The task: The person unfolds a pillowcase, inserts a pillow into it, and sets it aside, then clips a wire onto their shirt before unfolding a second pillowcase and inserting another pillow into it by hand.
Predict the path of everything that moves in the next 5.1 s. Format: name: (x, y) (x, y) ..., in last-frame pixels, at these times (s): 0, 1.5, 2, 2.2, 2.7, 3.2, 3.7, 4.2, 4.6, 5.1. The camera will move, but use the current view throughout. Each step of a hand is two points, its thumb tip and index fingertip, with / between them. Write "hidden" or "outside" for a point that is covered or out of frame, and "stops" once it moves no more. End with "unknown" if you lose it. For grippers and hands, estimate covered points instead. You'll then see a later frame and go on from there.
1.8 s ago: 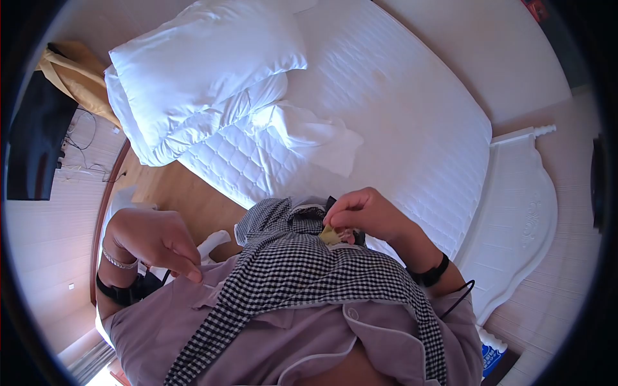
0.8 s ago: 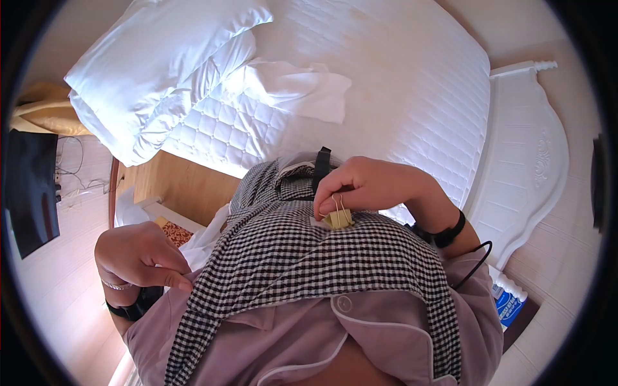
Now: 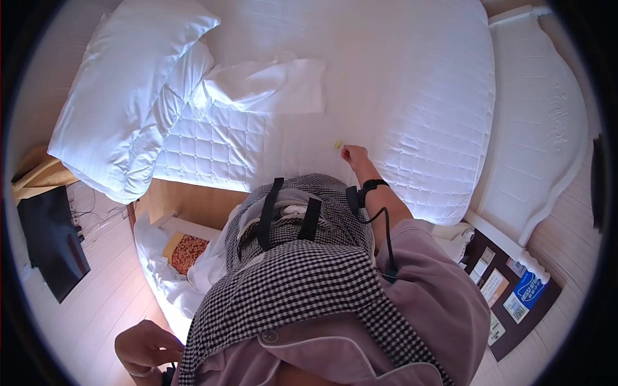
yellow binder clip: (339, 146) (170, 303) (167, 304) (169, 304) (176, 313) hidden hidden hidden hidden hidden
white pillowcase with red lettering: (266, 86) (266, 86) (266, 86) (266, 86) (266, 86) (266, 86) (262, 84) (252, 83) (272, 50) (303, 132)
left hand: (180, 357)/(184, 353) (157, 332)/(153, 329) (144, 323)/(142, 318) (144, 320)/(143, 316) (108, 209)/(118, 214) (248, 140)/(250, 139) (219, 63)/(216, 51) (212, 74)/(210, 72) (223, 79)/(229, 54) (173, 124)/(181, 89)
right hand: (344, 142)/(343, 143) (145, 310)/(151, 302) (140, 307)/(147, 302) (143, 308)/(149, 302) (129, 236)/(136, 225) (327, 163)/(328, 165) (292, 60)/(292, 59) (273, 57)/(269, 53) (257, 65)/(242, 51) (449, 218)/(455, 197)

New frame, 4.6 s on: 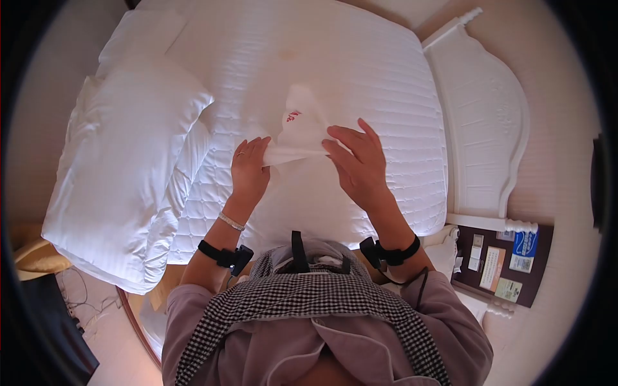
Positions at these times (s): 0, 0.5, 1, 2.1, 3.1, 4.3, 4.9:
white pillowcase with red lettering: (297, 130) (382, 211) (382, 294) (379, 267) (356, 226) (370, 123) (341, 147)
left hand: (261, 160)/(268, 137) (277, 204)/(309, 175) (243, 296)/(261, 298) (351, 271)/(366, 217) (345, 204)/(353, 201) (349, 34)/(334, 18) (326, 193)/(305, 184)
right hand: (332, 151)/(328, 143) (467, 205)/(468, 196) (449, 334)/(456, 325) (435, 256)/(435, 251) (464, 230)/(463, 226) (465, 79)/(467, 69) (353, 198)/(358, 196)

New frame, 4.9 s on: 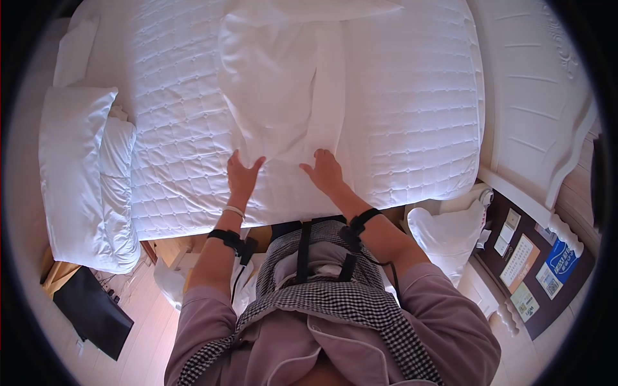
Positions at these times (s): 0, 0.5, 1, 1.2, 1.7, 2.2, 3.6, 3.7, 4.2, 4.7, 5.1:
white pillowcase with red lettering: (285, 82) (284, 94) (296, 106) (297, 105) (303, 113) outside (282, 93) (275, 95) (112, 196) stops
white pillow: (75, 174) (75, 174) (75, 174) (75, 174) (75, 174) (75, 174) (75, 174) (75, 174) (75, 174) (54, 241) hidden
left hand: (263, 156)/(236, 147) (230, 176)/(230, 163) (261, 180)/(231, 169) (255, 177)/(234, 167) (232, 209)/(230, 211) unknown
right hand: (309, 158)/(319, 152) (353, 148)/(352, 150) (394, 163)/(390, 164) (394, 162)/(390, 163) (387, 207)/(386, 211) unknown

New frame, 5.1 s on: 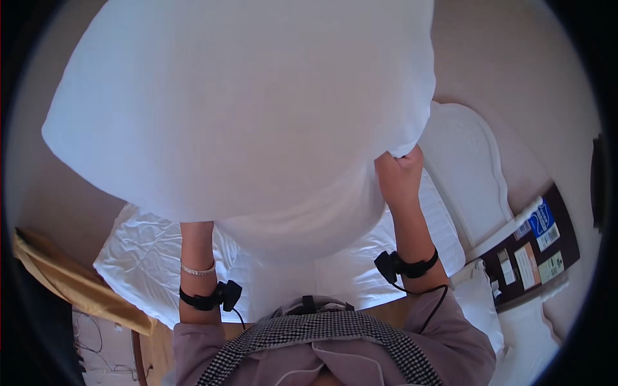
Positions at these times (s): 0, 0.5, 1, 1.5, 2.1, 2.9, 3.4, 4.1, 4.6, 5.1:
white pillowcase with red lettering: (323, 277) (323, 277) (323, 277) (323, 277) (360, 218) (350, 227) (351, 227) (355, 210) (369, 180) (404, 153)
white pillow: (256, 116) (454, 153) (471, 144) (468, 166) (416, 231) (392, 259) (389, 264) (383, 264) (401, 233) (420, 211)
left hand: (195, 170)/(191, 154) (447, 174)/(429, 155) (460, 180)/(457, 160) (453, 202)/(461, 182) (409, 254)/(406, 261) (354, 243)/(351, 240) (350, 243)/(348, 241) (354, 226)/(352, 228) (381, 214)/(381, 205) (421, 178)/(421, 171)
right hand: (363, 139)/(380, 119) (458, 159)/(473, 149) (454, 197)/(475, 155) (468, 166)/(466, 164) (415, 213)/(420, 213) (398, 259)/(396, 252) (392, 265)/(388, 258) (379, 261)/(376, 255) (387, 216)/(391, 212) (423, 167)/(419, 165)

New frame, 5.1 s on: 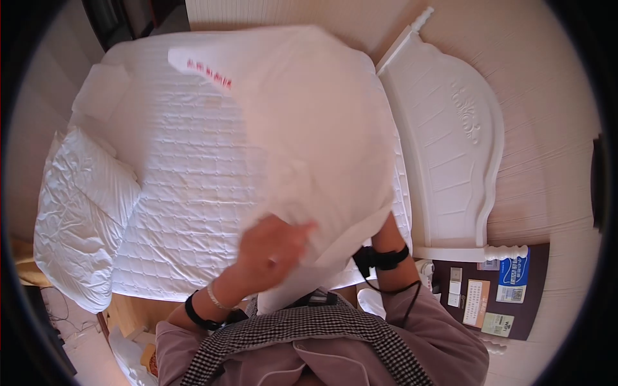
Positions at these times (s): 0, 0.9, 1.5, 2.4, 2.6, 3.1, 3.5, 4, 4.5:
white pillowcase with red lettering: (314, 140) (466, 295) (465, 129) (289, 176) (298, 203) (294, 207) (303, 216) (295, 210) (303, 207)
white pillow: (295, 285) (336, 288) (366, 288) (298, 254) (297, 241) (295, 217) (302, 220) (295, 220) (302, 213)
left hand: (300, 243)/(312, 222) (416, 363)/(427, 337) (416, 232)/(449, 209) (278, 237)/(280, 231) (282, 279)/(283, 271) (268, 287)/(266, 281) (289, 272)/(286, 269) (312, 294)/(303, 292) (311, 275)/(310, 270)
right hand: (353, 174)/(350, 163) (458, 200)/(454, 178) (445, 121)/(444, 99) (312, 184)/(316, 177) unknown

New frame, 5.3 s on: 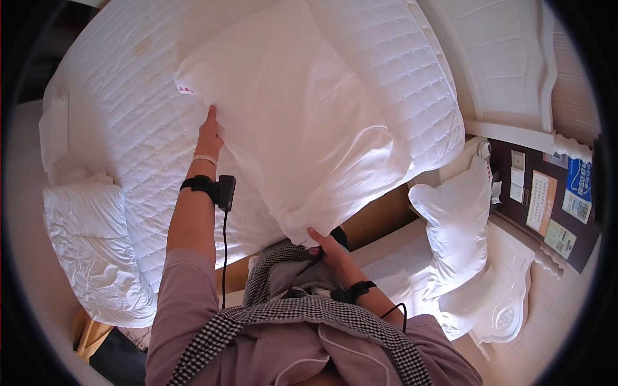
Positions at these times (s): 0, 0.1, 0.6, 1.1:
white pillowcase with red lettering: (295, 121) (295, 119) (316, 189) (269, 177)
white pillow: (295, 121) (295, 119) (316, 189) (269, 177)
left hand: (210, 102)/(222, 105) (203, 98)/(215, 101) (116, 93)/(129, 89) (182, 233)/(194, 229)
right hand: (314, 228)/(309, 226) (326, 234)/(321, 234) (512, 162)/(497, 146) (384, 193)/(381, 205)

